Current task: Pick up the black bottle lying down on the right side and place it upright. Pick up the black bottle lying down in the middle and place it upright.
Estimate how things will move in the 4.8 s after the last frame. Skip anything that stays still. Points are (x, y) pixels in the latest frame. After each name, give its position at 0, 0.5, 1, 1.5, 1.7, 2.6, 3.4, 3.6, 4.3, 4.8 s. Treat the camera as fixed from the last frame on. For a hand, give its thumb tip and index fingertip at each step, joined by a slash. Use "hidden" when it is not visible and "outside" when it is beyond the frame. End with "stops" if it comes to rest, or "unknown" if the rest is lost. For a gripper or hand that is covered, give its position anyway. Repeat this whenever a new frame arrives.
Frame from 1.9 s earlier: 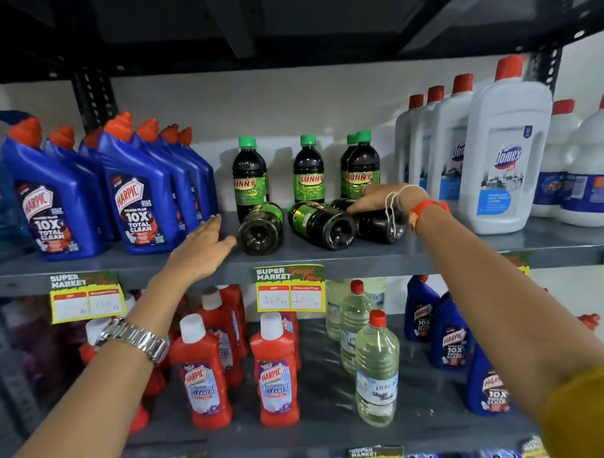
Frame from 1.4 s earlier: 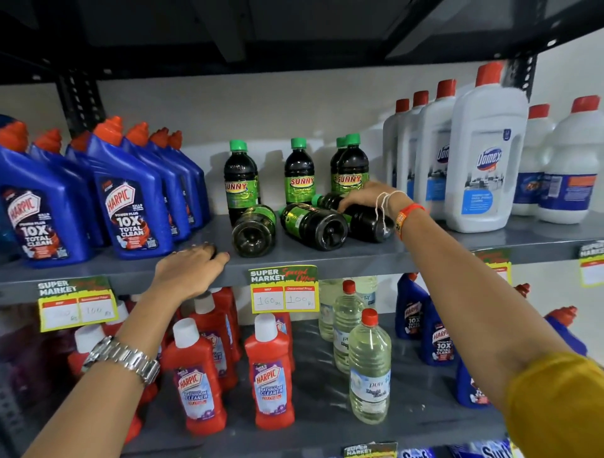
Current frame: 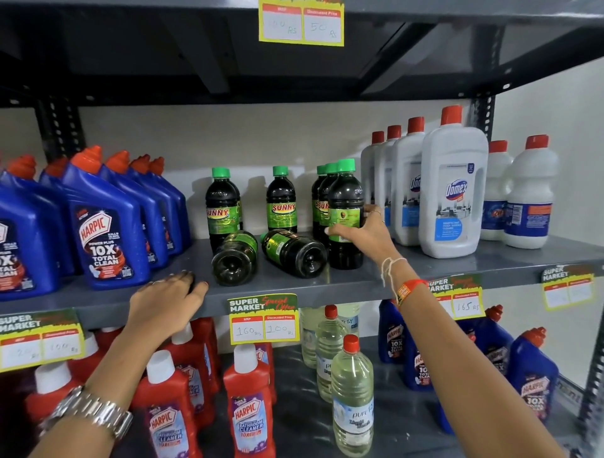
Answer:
black Sunny bottle with green cap: (293, 252) (293, 252) (293, 252) (293, 252) (289, 252) (284, 200) (284, 220) stops
left hand: (200, 279)/(193, 277) (200, 279)/(194, 278) (199, 283)/(196, 277) (201, 279)/(194, 280) (201, 277)/(194, 277) (203, 277)/(195, 283) (201, 277)/(193, 283) (202, 278)/(193, 282) (200, 279)/(193, 279) (199, 283)/(186, 293)
right hand: (326, 230)/(358, 213) (322, 230)/(363, 215) (336, 230)/(362, 213) (295, 209)/(309, 179) (269, 243)/(289, 213) (265, 208)/(291, 193) (278, 242)/(297, 221) (270, 240)/(296, 220) (278, 243)/(311, 206) (210, 243)/(232, 228)

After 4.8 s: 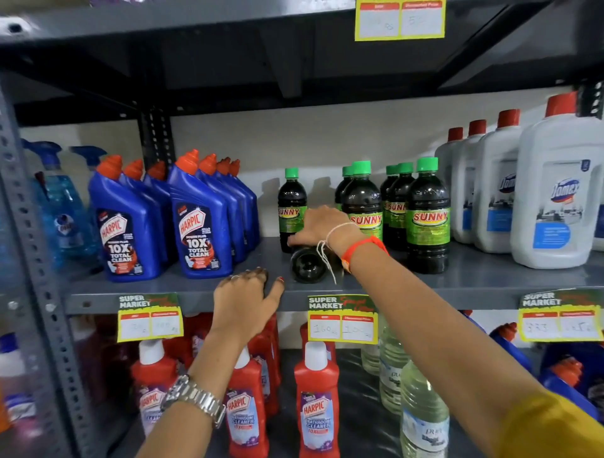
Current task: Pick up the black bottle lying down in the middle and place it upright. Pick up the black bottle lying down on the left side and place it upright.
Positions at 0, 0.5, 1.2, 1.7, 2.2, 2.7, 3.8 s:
black Sunny bottle with green cap: (311, 257) (310, 256) (285, 221) (286, 223) (292, 222) stops
left hand: (279, 278)/(265, 287) (279, 278)/(267, 286) (278, 278)/(266, 286) (278, 278)/(265, 287) (278, 279)/(265, 284) (279, 278)/(266, 280) (300, 263)/(287, 243)
right hand: (288, 241)/(306, 227) (288, 238)/(302, 229) (270, 224)/(295, 184) (267, 242)/(304, 203) (270, 245)/(312, 217) (289, 244)/(310, 213) (350, 259)/(373, 235)

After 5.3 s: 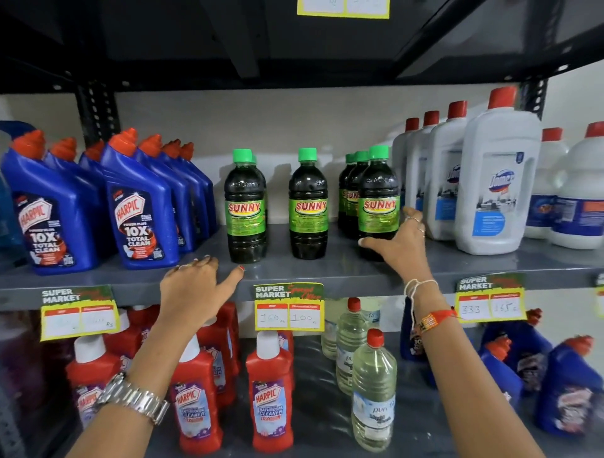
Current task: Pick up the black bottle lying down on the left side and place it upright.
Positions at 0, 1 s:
right hand: (359, 241)/(402, 210) (351, 241)/(384, 215)

